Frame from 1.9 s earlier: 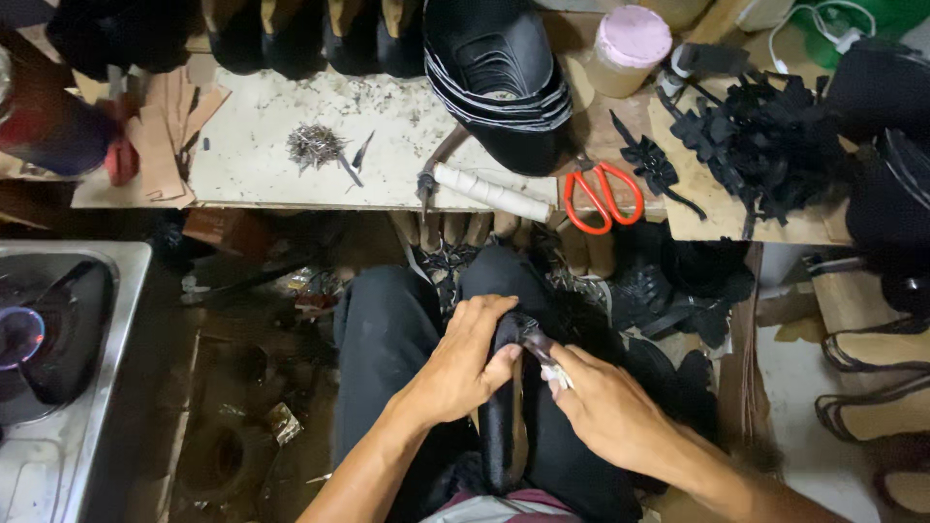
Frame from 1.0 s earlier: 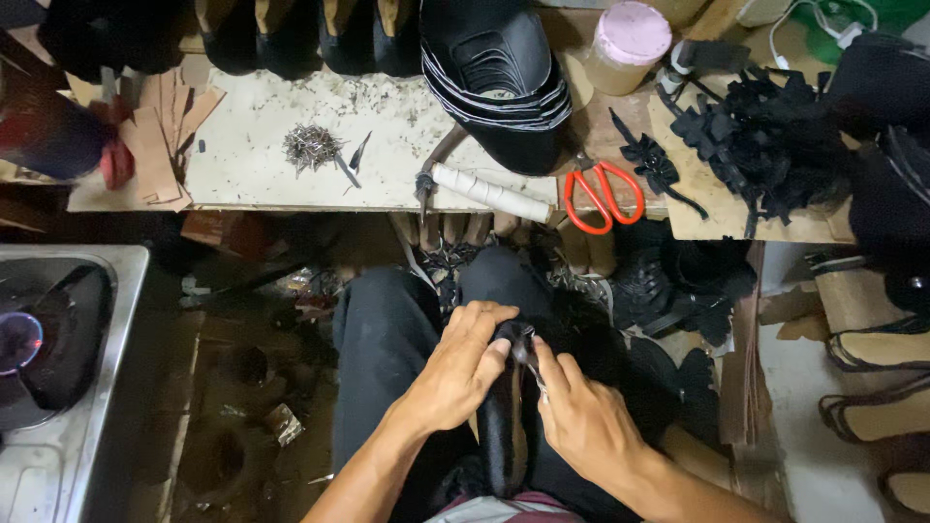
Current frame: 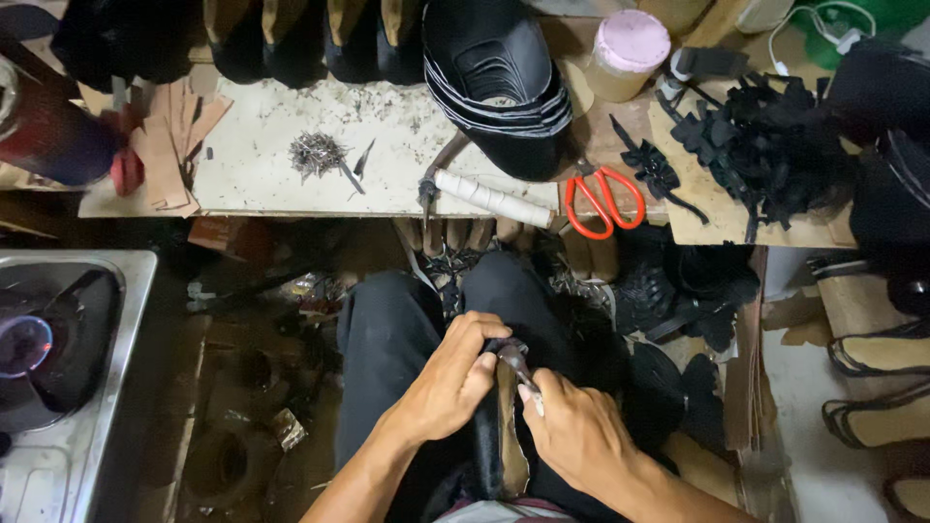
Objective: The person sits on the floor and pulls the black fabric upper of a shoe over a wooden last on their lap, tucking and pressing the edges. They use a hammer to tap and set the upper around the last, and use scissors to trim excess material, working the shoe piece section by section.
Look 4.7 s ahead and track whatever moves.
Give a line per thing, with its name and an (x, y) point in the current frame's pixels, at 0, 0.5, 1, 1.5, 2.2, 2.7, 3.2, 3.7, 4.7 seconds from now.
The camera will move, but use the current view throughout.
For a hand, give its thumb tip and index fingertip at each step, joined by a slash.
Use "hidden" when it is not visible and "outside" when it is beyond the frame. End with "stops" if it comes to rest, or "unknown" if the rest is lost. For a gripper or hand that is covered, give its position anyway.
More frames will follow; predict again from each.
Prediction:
black shoe upper on wooden last: (503, 418) (496, 416) (495, 415) (488, 413) (418, 366) (420, 372) (422, 376) (422, 381) (464, 318)
metal lasting pliers: (523, 378) (516, 375) (543, 384) (539, 412) (458, 371) (446, 358) (429, 368) (435, 392) (517, 460)
left hand: (487, 357)/(503, 334) (464, 319)/(487, 326) (460, 320)/(483, 327) (451, 323)/(475, 329) (395, 349)/(388, 310) (400, 357)/(390, 315) (396, 357)/(389, 317) (403, 363)/(401, 332) (418, 361)/(406, 305)
right hand: (528, 394)/(543, 393) (521, 400)/(530, 395) (521, 394)/(531, 395) (521, 414)/(527, 409) (465, 390)/(466, 395) (474, 380)/(448, 327) (455, 401)/(437, 342) (451, 414)/(442, 365) (508, 351)/(490, 320)

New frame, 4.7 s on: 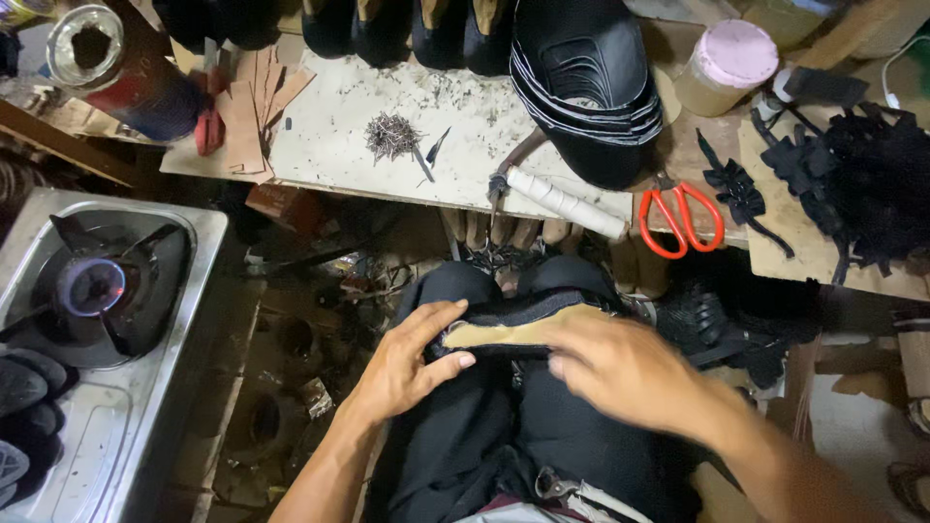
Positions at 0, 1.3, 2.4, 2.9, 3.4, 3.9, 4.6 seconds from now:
hammer with white wrapped handle: (552, 200) (535, 388) (512, 383) (501, 360) (541, 409) (498, 376) (633, 377)
left hand: (469, 362)/(462, 304) (464, 367)/(452, 317) (467, 367)/(440, 306) (469, 360)/(441, 299) (472, 356)/(444, 295) (472, 353)/(443, 296) (488, 351)/(489, 292)
right hand: (563, 366)/(547, 331) (520, 406)/(521, 370) (497, 407)/(496, 372) (494, 388)/(500, 350) (494, 402)/(497, 350) (501, 401)/(504, 362) (605, 400)/(602, 380)

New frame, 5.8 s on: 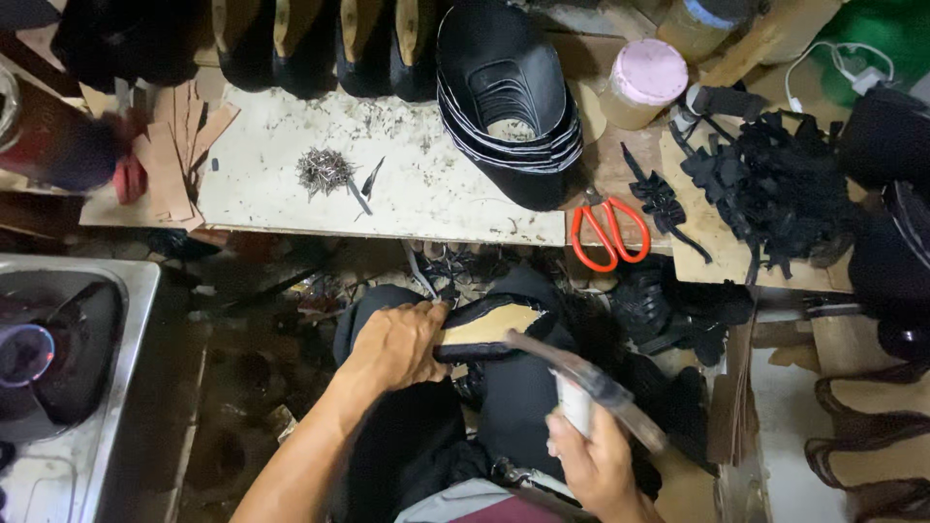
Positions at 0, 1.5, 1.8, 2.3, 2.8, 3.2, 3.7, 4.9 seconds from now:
black shoe upper on wooden last: (477, 327) (433, 381) (429, 405) (451, 402) (478, 344) (467, 343) (474, 346) (495, 410)
hammer with white wrapped handle: (577, 402) (473, 214) (473, 214) (473, 214) (476, 214) (550, 241) (635, 367) (476, 222)
left hand: (443, 372)/(438, 309) (446, 365)/(425, 327) (435, 383)/(417, 345) (433, 369)/(439, 331) (500, 373)/(488, 303) (486, 361)/(478, 297) (492, 365)/(488, 304) (489, 458)/(497, 375)
right hand: (553, 417)/(558, 391) (466, 274)/(465, 247) (503, 419)/(504, 397) (527, 473)/(522, 442) (494, 239)/(500, 210) (538, 271)/(551, 240) (591, 383)/(614, 347) (487, 251)/(477, 208)

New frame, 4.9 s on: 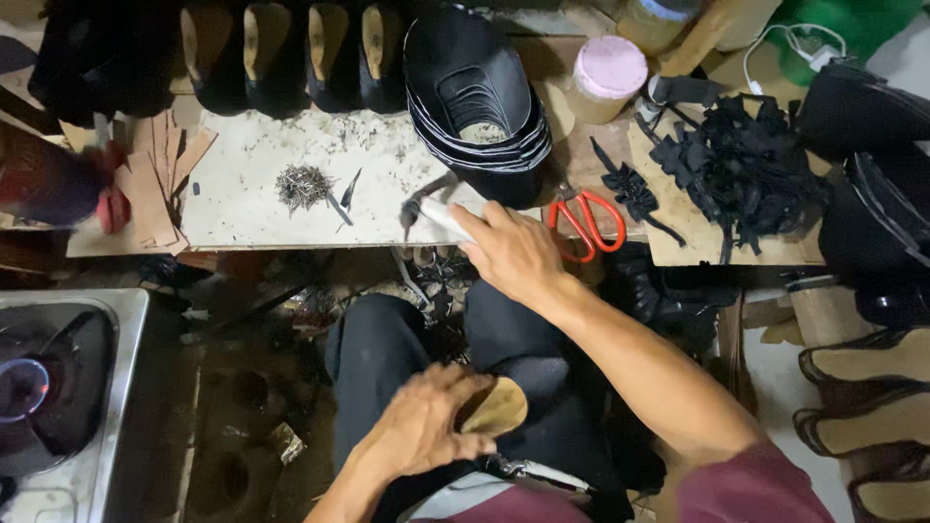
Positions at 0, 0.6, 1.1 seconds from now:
black shoe upper on wooden last: (487, 407) (542, 394) (536, 395)
left hand: (483, 454)/(486, 372) (549, 461)/(514, 370) (551, 473)/(504, 382)
right hand: (467, 251)/(453, 209) (535, 238)/(534, 215) (630, 222)/(645, 215)

